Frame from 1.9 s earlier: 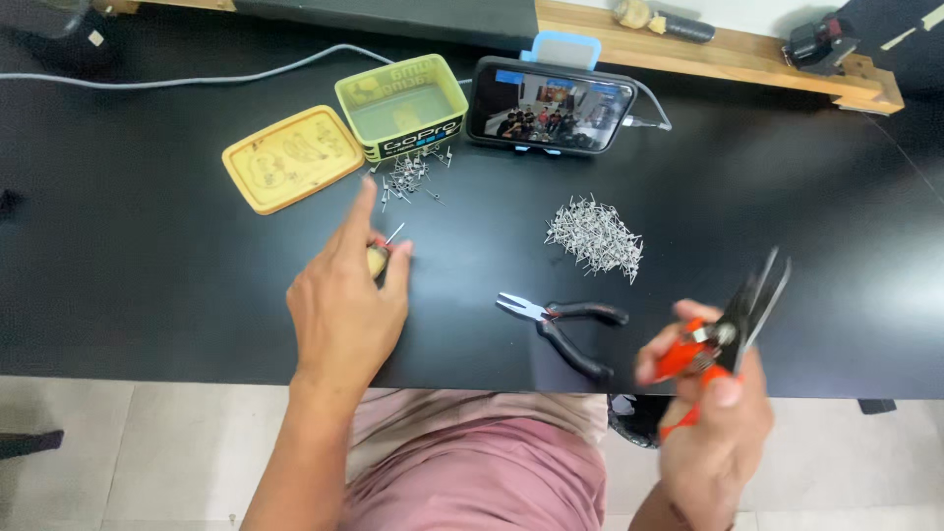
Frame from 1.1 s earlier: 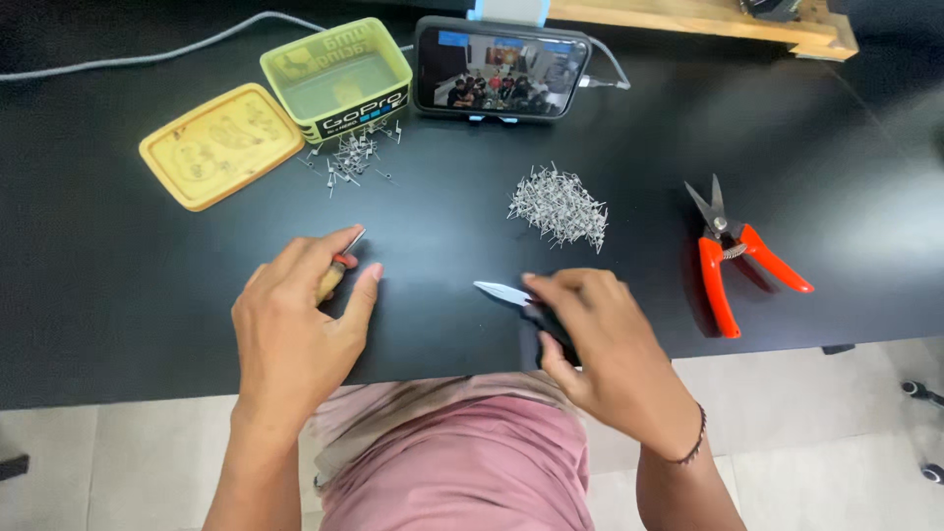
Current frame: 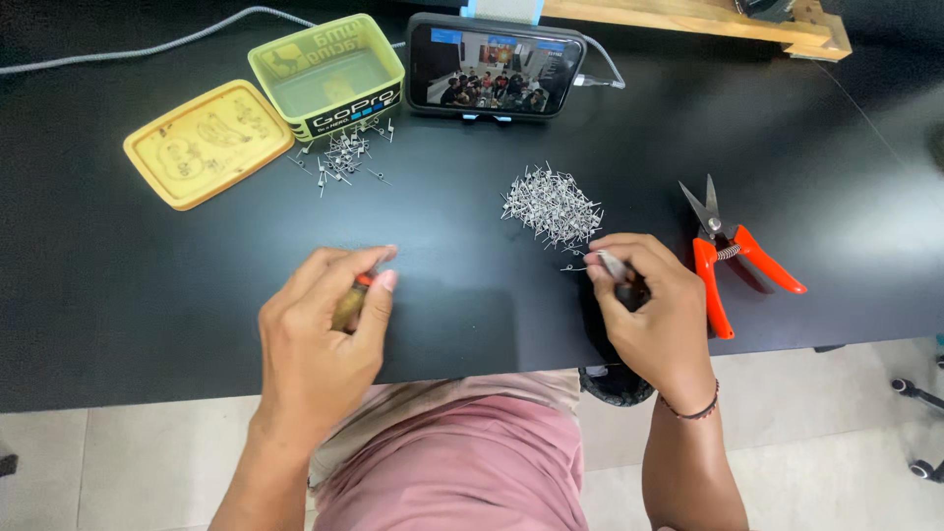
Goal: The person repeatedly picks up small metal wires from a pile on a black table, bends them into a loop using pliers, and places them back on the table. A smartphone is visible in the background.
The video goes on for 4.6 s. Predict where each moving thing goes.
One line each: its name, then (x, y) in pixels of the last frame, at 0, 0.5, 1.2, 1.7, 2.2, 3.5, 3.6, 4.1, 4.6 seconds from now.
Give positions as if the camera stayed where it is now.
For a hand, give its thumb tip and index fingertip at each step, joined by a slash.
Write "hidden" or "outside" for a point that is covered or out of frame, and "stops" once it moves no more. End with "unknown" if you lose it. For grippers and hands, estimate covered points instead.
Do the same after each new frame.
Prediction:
black-handled pliers: (627, 283) (613, 327) (530, 337) (522, 332) stops
wooden-handled looping tool: (356, 296) (471, 354) (406, 325) (411, 326) (410, 322) (411, 328) (412, 328) (412, 327) (419, 307)
small metal wire: (586, 257) (537, 315) (459, 290) (468, 293) (462, 288) (465, 286) (466, 285) (464, 283) (458, 278)
left hand: (386, 275)/(391, 251) (525, 351)/(528, 318) (452, 300)/(458, 295) (456, 309)/(463, 299) (450, 291)/(444, 301) (456, 310)/(469, 288) (459, 308)/(469, 287) (456, 303)/(466, 279) (440, 283)/(444, 272)
right hand: (596, 264)/(588, 263) (541, 322)/(552, 321) (507, 341)/(498, 291) (497, 335)/(493, 292) (492, 340)/(485, 292) (501, 339)/(472, 325) (497, 346)/(476, 313) (497, 337)/(495, 291) (499, 338)/(493, 291)

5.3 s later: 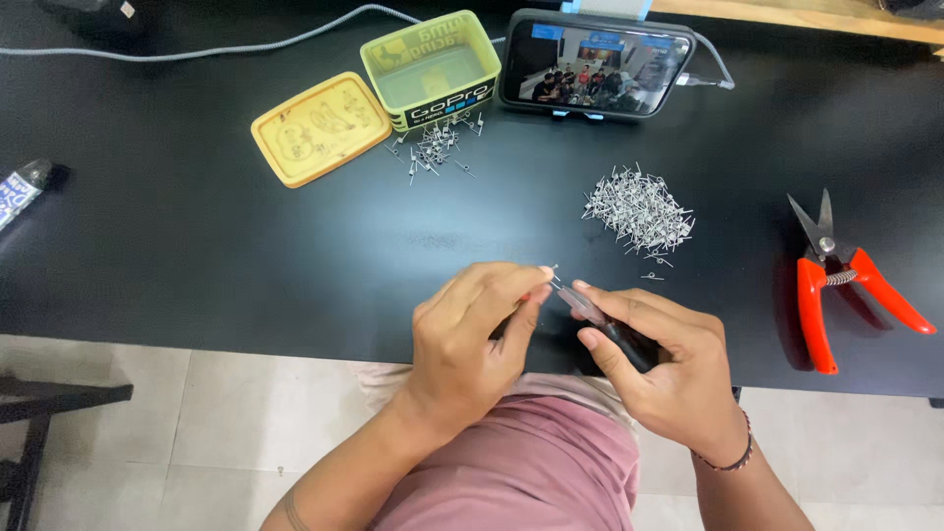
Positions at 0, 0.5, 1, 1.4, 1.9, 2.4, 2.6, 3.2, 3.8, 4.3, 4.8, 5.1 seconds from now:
black-handled pliers: (608, 324) (609, 323) (608, 330) (611, 330) (638, 360) (634, 445) (619, 446) (664, 369) (688, 293) (694, 311) (662, 340) (628, 336)
wooden-handled looping tool: (506, 310) (502, 306) (507, 336) (495, 316) (489, 341) (499, 416) (500, 417) (401, 260) (458, 293) (547, 345) (516, 325) (492, 315)
small metal wire: (555, 276) (551, 277) (551, 290) (554, 292) (536, 336) (537, 461) (533, 462) hidden hidden hidden hidden hidden
small metal wire: (652, 276) (652, 276) (652, 276) (652, 276) (652, 276) (652, 276) (652, 276) (652, 276) (648, 274) (615, 307) (579, 301) (545, 284)
left hand: (536, 285)/(543, 277) (547, 300)/(537, 267) (529, 305)/(547, 294) (545, 300)/(549, 291) (526, 338)/(527, 329) (542, 464)/(538, 416) (540, 465)/(543, 417) (424, 241)/(405, 172) (497, 285)/(494, 244) (603, 344)/(619, 315) (573, 314)/(577, 301) (534, 295)/(539, 293)
right hand: (582, 332)/(579, 289) (580, 327)/(576, 287) (580, 335)/(573, 295) (583, 340)/(577, 297) (601, 364)/(600, 315) (601, 450)/(601, 400) (597, 449)/(592, 405) (638, 352)/(644, 325) (663, 280)/(671, 289) (617, 312)/(636, 310) (599, 349)/(616, 307) (591, 342)/(591, 274)

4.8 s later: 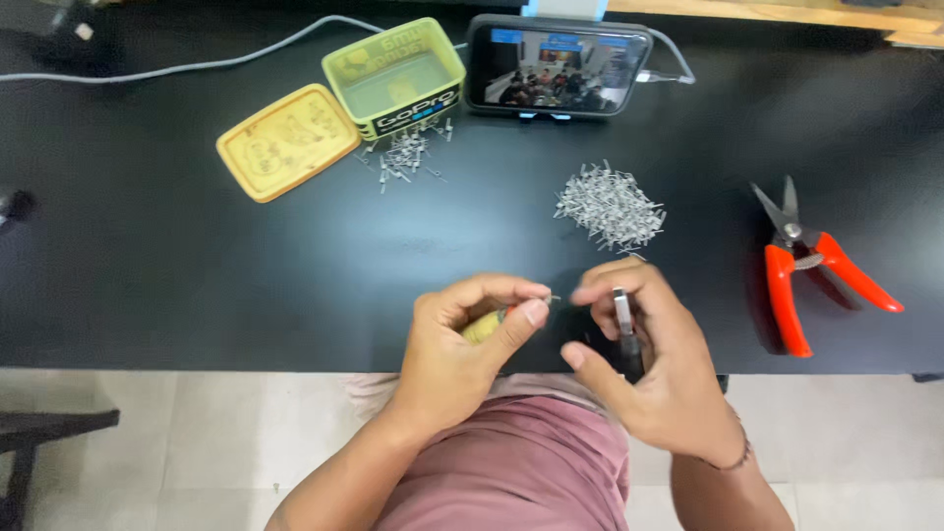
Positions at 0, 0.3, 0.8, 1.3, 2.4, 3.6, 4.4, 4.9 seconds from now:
black-handled pliers: (627, 332) (594, 330) (586, 325) (578, 320) (582, 318) (592, 315) stops
wooden-handled looping tool: (487, 324) (460, 316) (464, 318) (471, 310) (465, 316) (482, 302) (481, 311) (480, 317)
small metal wire: (550, 298) (513, 283) (524, 289) (519, 279) (518, 279) (525, 276) (539, 278) (534, 287)
left hand: (541, 311)/(545, 298) (501, 294)/(506, 292) (510, 297)/(514, 293) (510, 279)/(506, 289) (516, 305)/(520, 275) (521, 295)/(505, 258) (523, 284)/(529, 279) (523, 307)/(527, 284)
right hand: (568, 345)/(582, 301) (559, 337)/(556, 271) (548, 332)/(545, 279) (547, 329)/(543, 277) (556, 324)/(550, 287) (569, 321)/(556, 288) stops

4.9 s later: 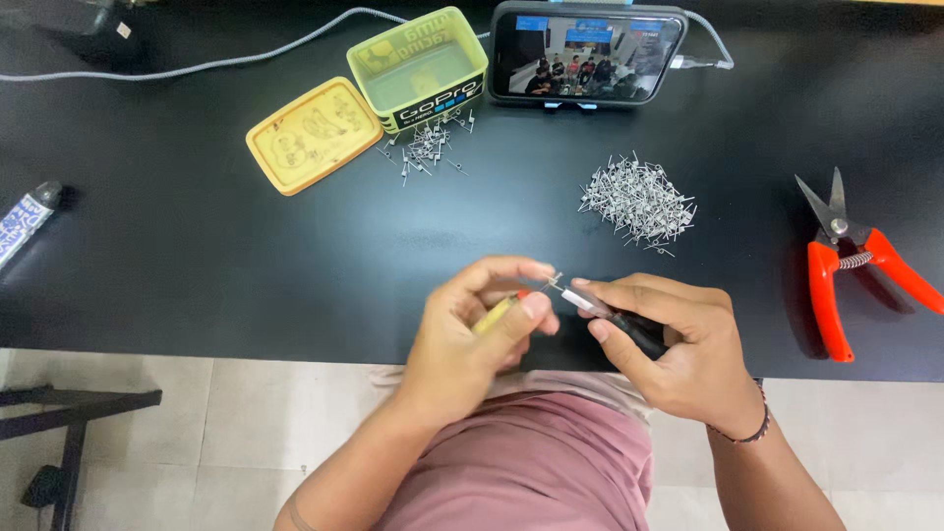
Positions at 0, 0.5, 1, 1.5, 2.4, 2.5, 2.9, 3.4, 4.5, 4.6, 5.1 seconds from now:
black-handled pliers: (617, 317) (633, 331) (714, 266) (697, 264) (660, 307) (651, 317) (606, 313) (598, 317) stops
wooden-handled looping tool: (499, 311) (492, 316) (412, 259) (481, 292) (527, 320) (519, 318) (473, 306) stops
small metal wire: hidden hidden hidden (663, 248) (589, 295) (580, 295) (529, 271) (537, 277) (520, 268) (521, 269) (535, 271)
left hand: (542, 302)/(548, 278) (528, 298)/(538, 291) (440, 239)/(389, 150) (526, 288)/(511, 224) (583, 315)/(590, 283) (576, 306)/(585, 284) (517, 279)/(532, 262) (523, 283)/(537, 272) (519, 294)/(528, 267) (521, 294)/(528, 267) (525, 292)/(535, 271)
right hand: (592, 320)/(582, 285) (607, 338)/(597, 294) (706, 261)/(699, 252) (671, 254)/(676, 260) (595, 298)/(599, 295) (590, 310)/(592, 295) (577, 321)/(569, 274) stops

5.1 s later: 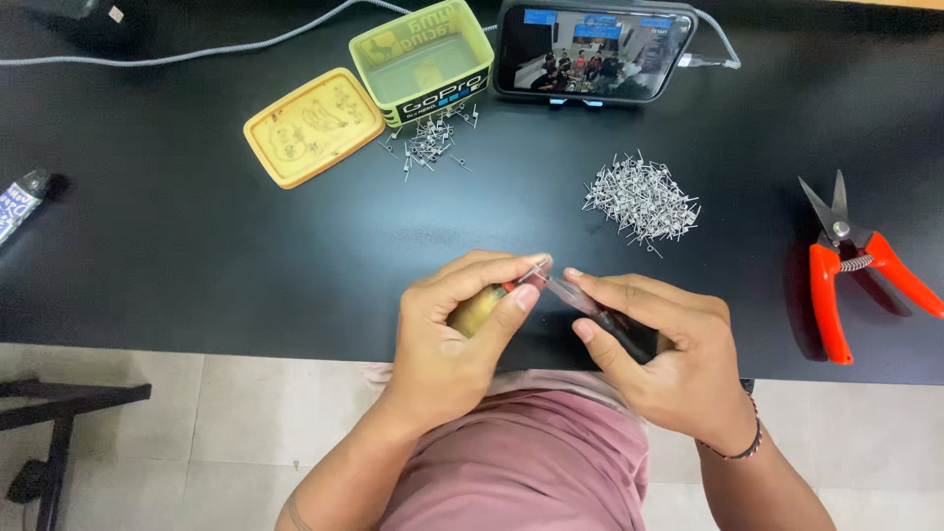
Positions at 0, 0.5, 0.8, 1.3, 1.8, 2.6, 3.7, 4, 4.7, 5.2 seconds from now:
black-handled pliers: (602, 313) (601, 309) (602, 310) (610, 316) (612, 318) (611, 317) (714, 269) (680, 258) (681, 299) (624, 314)
wooden-handled looping tool: (481, 307) (491, 284) (499, 279) (505, 296) (489, 303) (489, 313) (430, 263) (488, 287) (542, 342) (486, 302)
small metal wire: (652, 246) (652, 246) (652, 246) (652, 246) (652, 246) (652, 246) (652, 246) (649, 246) (611, 294) (542, 272)
left hand: (530, 291)/(540, 270) (520, 263)/(517, 246) (516, 262)/(527, 248) (532, 281)/(535, 272) (535, 300)/(539, 271) (538, 296)/(543, 265) (458, 244)/(416, 169) (525, 281)/(514, 230) (591, 323)/(610, 287) (532, 281)/(539, 268)
right hand: (576, 323)/(572, 280) (582, 322)/(569, 278) (582, 320)/(572, 276) (588, 323)/(576, 285) (588, 327)/(578, 290) (587, 326)/(577, 291) (695, 266)/(690, 280) (655, 256)/(673, 265) (607, 298)/(618, 295) (610, 328)/(590, 280)

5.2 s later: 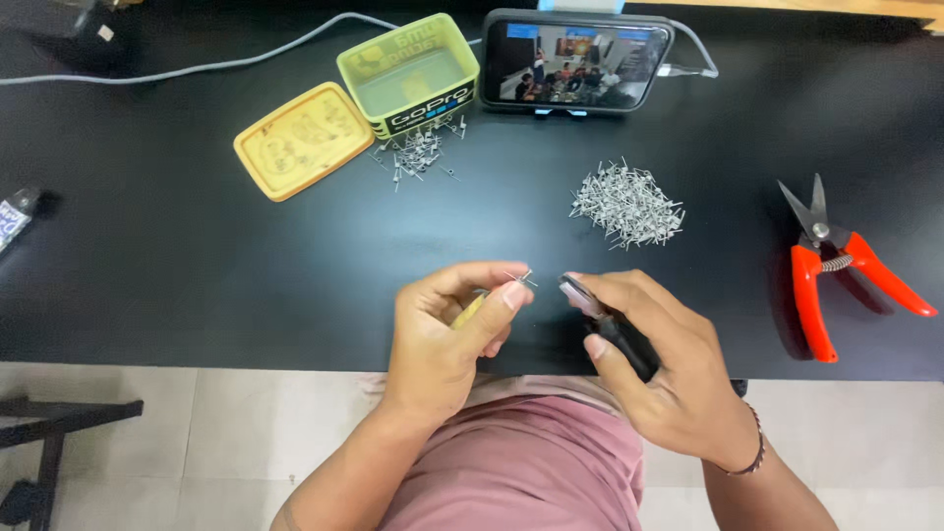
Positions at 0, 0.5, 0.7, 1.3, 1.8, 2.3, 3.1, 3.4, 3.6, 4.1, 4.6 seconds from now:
wooden-handled looping tool: (472, 310) (476, 316) (477, 320) (475, 314) (472, 309) (477, 310) (479, 293) (480, 300) (483, 307) (491, 323) (495, 337)
left hand: (517, 288)/(524, 275) (524, 300)/(531, 287) (518, 291)/(538, 300) (522, 296)/(530, 292) (519, 296)/(525, 273) (519, 284)/(526, 259) (514, 280)/(518, 254) (524, 290)/(521, 262) (521, 278)/(526, 267) (527, 286)/(532, 281) (513, 302)/(533, 290)
right hand: (593, 332)/(573, 286) (569, 328)/(567, 289) (569, 328)/(567, 290) (593, 334)/(589, 290) (570, 320)/(566, 282) (567, 321)/(565, 282) (573, 320)/(566, 289) (577, 320)/(566, 287) (577, 323)/(564, 289) stops

